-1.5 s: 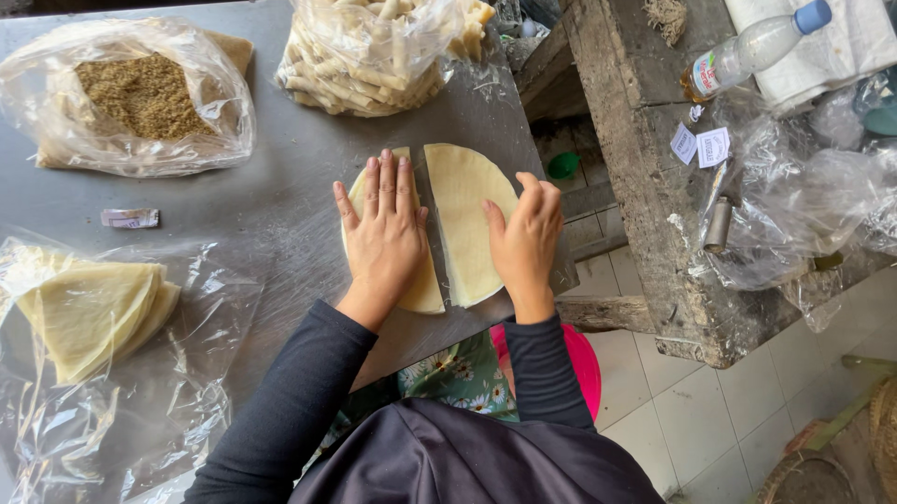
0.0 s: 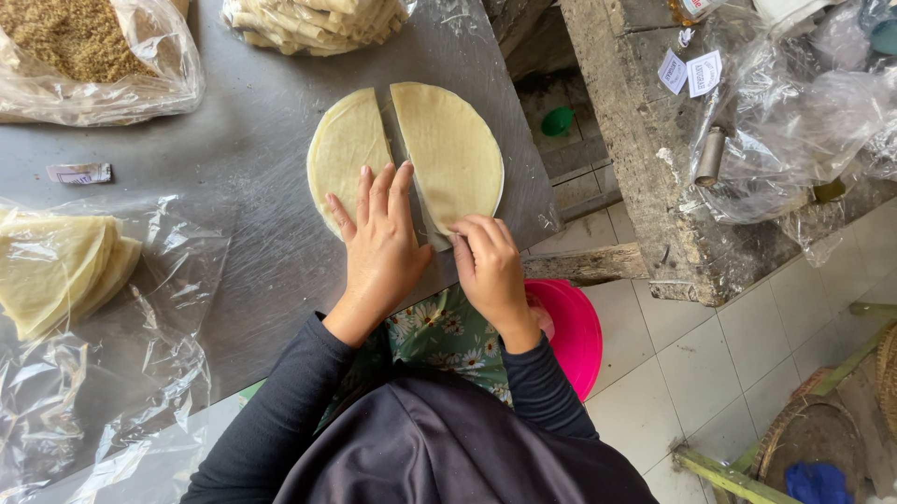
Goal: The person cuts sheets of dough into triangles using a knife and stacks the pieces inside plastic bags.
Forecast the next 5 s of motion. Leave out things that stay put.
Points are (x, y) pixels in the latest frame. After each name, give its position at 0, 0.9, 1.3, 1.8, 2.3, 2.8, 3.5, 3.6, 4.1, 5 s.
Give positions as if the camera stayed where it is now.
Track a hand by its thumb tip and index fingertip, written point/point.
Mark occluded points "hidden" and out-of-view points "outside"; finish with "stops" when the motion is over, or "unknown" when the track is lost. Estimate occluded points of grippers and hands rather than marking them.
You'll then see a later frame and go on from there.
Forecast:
half-round stack of dough sheets: (350, 157) (350, 157) (362, 180) (360, 183) (359, 184) (461, 99) (455, 163) stops
half-round stack of dough sheets: (448, 154) (444, 154) (446, 192) (446, 192) (446, 192) (446, 192) hidden hidden hidden hidden
left hand: (420, 245)/(402, 165) (423, 251)/(392, 166) (352, 201)/(283, 132) (333, 212)/(285, 136) (337, 205)/(278, 131) (406, 111)/(400, 59) (459, 102)/(475, 67) (455, 104)/(473, 69) (453, 110)/(472, 76) (436, 138)/(455, 90)
right hand: (454, 236)/(455, 224) (434, 247)/(439, 231) (347, 129)/(315, 87) (336, 131)/(320, 125) (358, 154)/(345, 133) (498, 85)/(502, 81) (474, 204)/(480, 184) (473, 205)/(480, 183) (467, 207)/(480, 183) (466, 213)/(506, 182)

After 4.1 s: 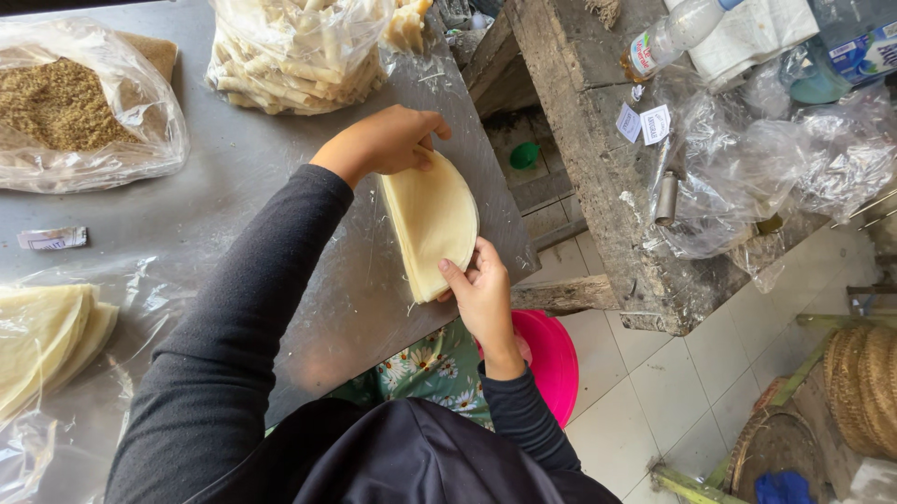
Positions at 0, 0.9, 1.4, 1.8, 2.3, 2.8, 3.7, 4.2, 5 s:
half-round stack of dough sheets: (432, 221) (432, 220) (511, 269) (530, 264) (400, 231) (395, 206) (365, 211) stops
left hand: (427, 167)/(443, 135) (411, 193)/(427, 146) (523, 260)/(543, 237) (535, 267)/(579, 226) (364, 262)/(359, 207) (356, 233)/(345, 188) (424, 232)/(432, 198) (414, 214)/(422, 192) (418, 236)/(432, 205)
right hand: (444, 261)/(455, 236) (443, 266)/(480, 233) (448, 300)/(459, 251) (502, 290)/(509, 239) (432, 237)/(433, 210) (430, 211)/(425, 192) (459, 219)/(445, 194) (454, 203)/(444, 195) (462, 216)/(448, 212)

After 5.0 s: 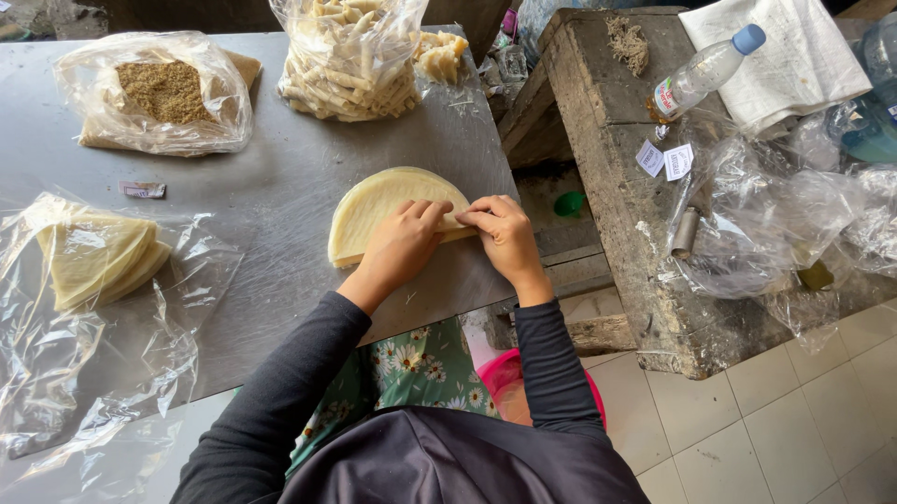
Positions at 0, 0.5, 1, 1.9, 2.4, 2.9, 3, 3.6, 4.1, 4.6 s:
half-round stack of dough sheets: (392, 207) (393, 208) (404, 209) (406, 220) (406, 220) (406, 220) (404, 229) (408, 229) (415, 232) (418, 232)
metal-handled kitchen knife: (691, 210) (691, 210) (691, 210) (693, 205) (754, 215) (401, 255) (401, 256) (395, 249) (401, 237) (404, 239)
left hand: (435, 236)/(448, 208) (435, 234)/(449, 214) (381, 257)/(356, 191) (358, 243)/(341, 201) (325, 198)/(295, 116) (371, 223)/(458, 188) (354, 241)/(447, 208) (344, 251)/(440, 211) (352, 250)/(443, 204) (364, 256)/(446, 205)
right hand: (474, 220)/(461, 214) (477, 223)/(460, 213) (478, 221)/(460, 211) (681, 223)/(712, 212) (745, 245)/(739, 233) (425, 296)/(419, 253) (421, 293)/(415, 248) (416, 290)/(412, 245) (418, 300)/(415, 254) (423, 302)/(418, 257)

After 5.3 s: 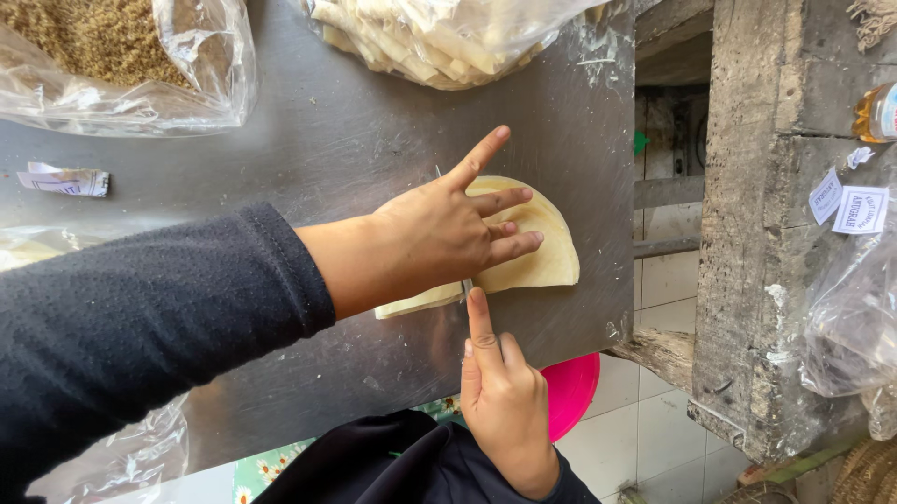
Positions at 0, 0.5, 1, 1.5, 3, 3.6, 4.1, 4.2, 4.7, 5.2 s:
metal-handled kitchen knife: (465, 283) (472, 248) (475, 276) (474, 294) (474, 301) (467, 250) (474, 269) (478, 286) (485, 322) (494, 349)
left hand: (475, 266)/(540, 243) (404, 271)/(553, 233) (390, 270)/(556, 224) (392, 263)/(554, 221) (405, 263)/(552, 227) (443, 227)/(558, 222) (405, 254)/(554, 215) (406, 252)/(555, 215) (401, 259)/(557, 217) (397, 260)/(557, 217)
right hand: (467, 349)/(477, 293) (469, 308)/(482, 244) (468, 345)/(484, 291) (474, 363)/(488, 313) (476, 379)/(490, 331) (459, 297)/(472, 243) (470, 339)/(483, 289) (477, 353)/(489, 302) (489, 400)/(502, 347) (501, 429)/(511, 377)

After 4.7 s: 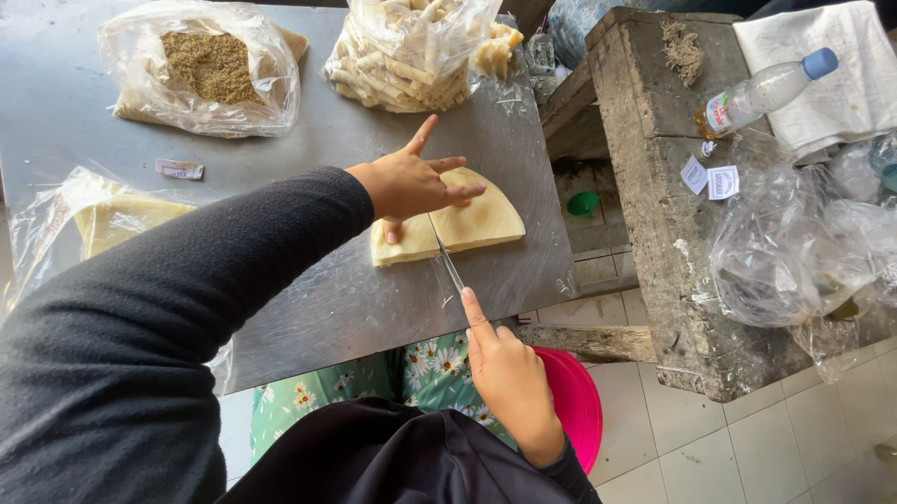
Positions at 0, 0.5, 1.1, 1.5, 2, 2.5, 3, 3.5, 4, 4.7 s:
half-round stack of dough sheets: (448, 221) (448, 220) (443, 224) (443, 224) (441, 223) (465, 221) (490, 217) (497, 215) (513, 219) (493, 223)
metal-handled kitchen knife: (453, 273) (463, 293) (558, 298) (571, 218) (530, 178) (529, 172) (546, 156) (537, 142) (576, 229) (571, 261)
left hand: (385, 239)/(487, 190) (382, 241)/(488, 190) (379, 246)/(483, 174) (404, 239)/(478, 169) (444, 207)/(449, 158) (452, 211)/(489, 180) (483, 206)/(499, 172) (476, 206)/(469, 170) (511, 240)/(509, 160) (563, 177)/(549, 137)
right hand: (469, 338)/(469, 290) (483, 361)/(480, 311) (545, 369)/(553, 353) (520, 261)/(533, 256) (503, 226)/(524, 221) (499, 224)/(515, 216) (527, 211)/(538, 195) (528, 193)/(537, 176) (550, 271)/(561, 267) (557, 303)/(571, 285)

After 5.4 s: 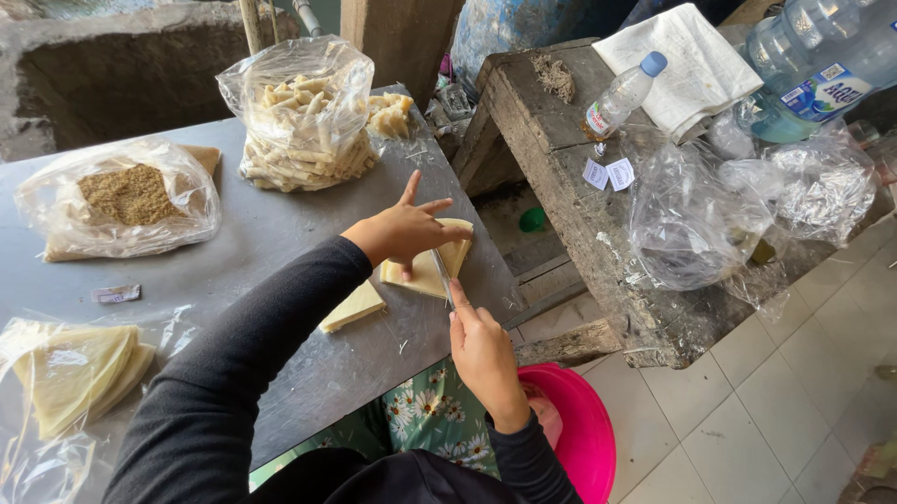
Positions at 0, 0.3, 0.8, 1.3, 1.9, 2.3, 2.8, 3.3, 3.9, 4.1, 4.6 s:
metal-handled kitchen knife: (446, 277) (444, 274) (443, 264) (433, 252) (445, 289) (435, 249) (436, 261) (444, 286) (436, 249) (438, 260) (458, 306)
right hand: (453, 316)/(455, 278) (451, 322)/(453, 282) (448, 313)/(450, 271) (432, 279)/(434, 258) (452, 348)/(456, 305) (437, 290)/(440, 250) (442, 306)/(442, 263) (455, 345)/(456, 303) (436, 282)/(438, 241) (443, 304)/(445, 262) (472, 364)/(472, 322)

